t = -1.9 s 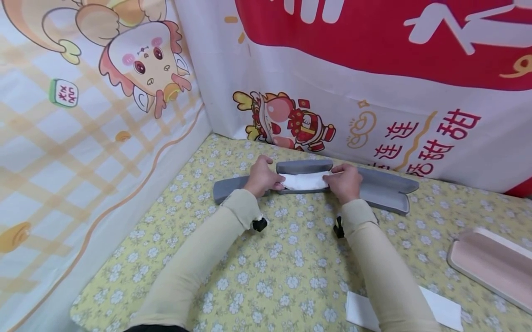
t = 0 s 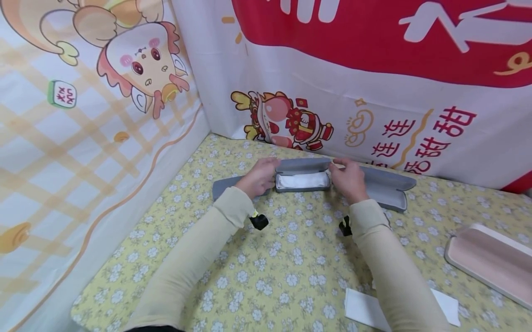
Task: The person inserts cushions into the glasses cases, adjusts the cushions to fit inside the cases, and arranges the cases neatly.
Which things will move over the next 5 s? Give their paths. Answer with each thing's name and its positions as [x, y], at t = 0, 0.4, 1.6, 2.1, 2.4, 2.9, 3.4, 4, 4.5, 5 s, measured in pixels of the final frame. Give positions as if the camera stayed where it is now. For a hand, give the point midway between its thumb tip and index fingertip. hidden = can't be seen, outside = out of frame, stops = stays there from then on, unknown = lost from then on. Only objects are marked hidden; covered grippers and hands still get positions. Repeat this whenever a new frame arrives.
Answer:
gray glasses case: [303, 174] [303, 174] [304, 176] [304, 181] [304, 181] [310, 182] stops
left hand: [275, 160] [274, 161] [274, 162] [276, 163] [279, 162] [284, 163] [302, 173] [316, 192] [327, 205] [334, 217]
right hand: [327, 161] [325, 159] [324, 163] [324, 175] [323, 175] [332, 171] [340, 181] [351, 196] [359, 206] [366, 220]

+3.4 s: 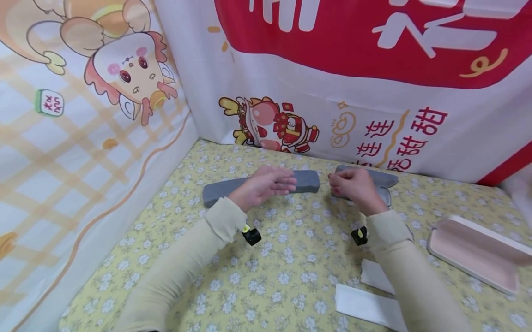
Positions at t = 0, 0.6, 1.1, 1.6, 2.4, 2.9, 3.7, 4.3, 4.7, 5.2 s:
white cloth cushion: [372, 307] [372, 307] [372, 307] [372, 307] [372, 307] [372, 307] [372, 307] [372, 307] [387, 313] [388, 314]
left hand: [289, 174] [303, 191] [314, 204] [320, 214] [329, 235] [336, 249] [340, 268] [336, 284] [342, 294] [339, 290]
right hand: [326, 180] [336, 194] [344, 204] [350, 216] [365, 240] [373, 252] [385, 276] [398, 288] [411, 299] [407, 307]

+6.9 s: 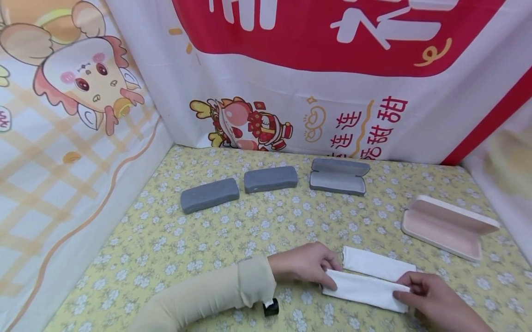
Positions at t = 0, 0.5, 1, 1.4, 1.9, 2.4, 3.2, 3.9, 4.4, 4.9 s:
white cloth cushion: [366, 290] [367, 287] [370, 278] [370, 277] [371, 281] [367, 281] [360, 258] [350, 232] [347, 216] [345, 206]
left hand: [334, 283] [332, 275] [333, 265] [334, 266] [335, 267] [331, 261] [322, 243] [316, 223] [316, 209] [315, 197]
right hand: [388, 292] [389, 286] [391, 280] [391, 281] [388, 277] [386, 282] [383, 262] [369, 233] [367, 218] [365, 209]

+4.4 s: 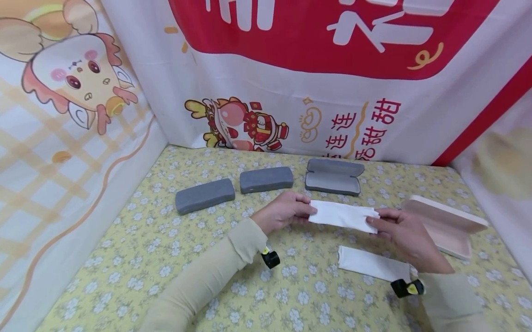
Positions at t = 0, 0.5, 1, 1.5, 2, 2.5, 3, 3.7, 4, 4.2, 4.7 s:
white cloth cushion: [343, 216] [341, 206] [340, 198] [339, 191] [338, 185] stops
left hand: [312, 209] [311, 197] [312, 191] [311, 184] [310, 179] [309, 175] [310, 174] [309, 172] [309, 172] [310, 173] [315, 174]
right hand: [362, 218] [360, 209] [358, 200] [355, 192] [356, 185] [354, 181] [352, 179] [346, 178] [347, 177] [350, 179] [354, 185]

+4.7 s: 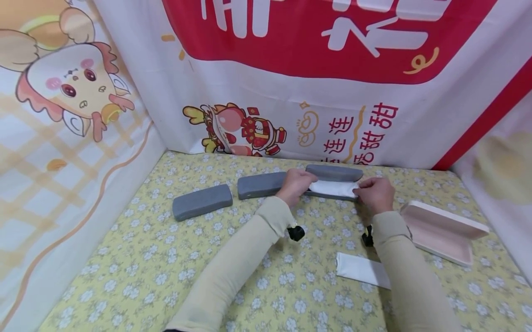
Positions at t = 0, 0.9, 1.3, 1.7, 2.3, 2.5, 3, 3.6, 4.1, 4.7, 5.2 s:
left hand: [313, 179] [308, 181] [304, 172] [304, 164] [305, 162] [305, 163] [305, 163] [301, 166] [301, 167] [302, 172] [298, 173]
right hand: [352, 189] [347, 191] [359, 184] [360, 177] [360, 172] [358, 171] [355, 170] [356, 174] [356, 177] [354, 184] [355, 182]

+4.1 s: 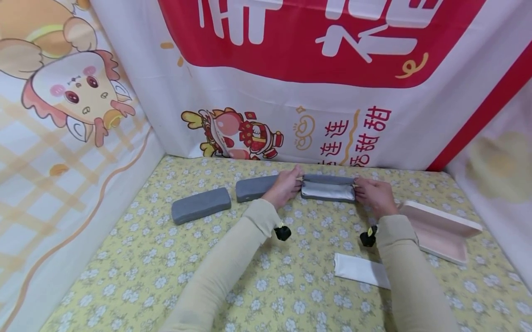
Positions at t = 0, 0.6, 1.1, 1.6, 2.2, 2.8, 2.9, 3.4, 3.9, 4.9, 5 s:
left hand: [298, 169] [299, 174] [295, 175] [305, 178] [320, 191] [330, 205] [331, 208] [336, 223] [336, 233] [330, 253] [332, 255]
right hand: [352, 178] [350, 185] [351, 183] [358, 182] [365, 189] [371, 202] [371, 206] [379, 219] [381, 231] [388, 248] [390, 251]

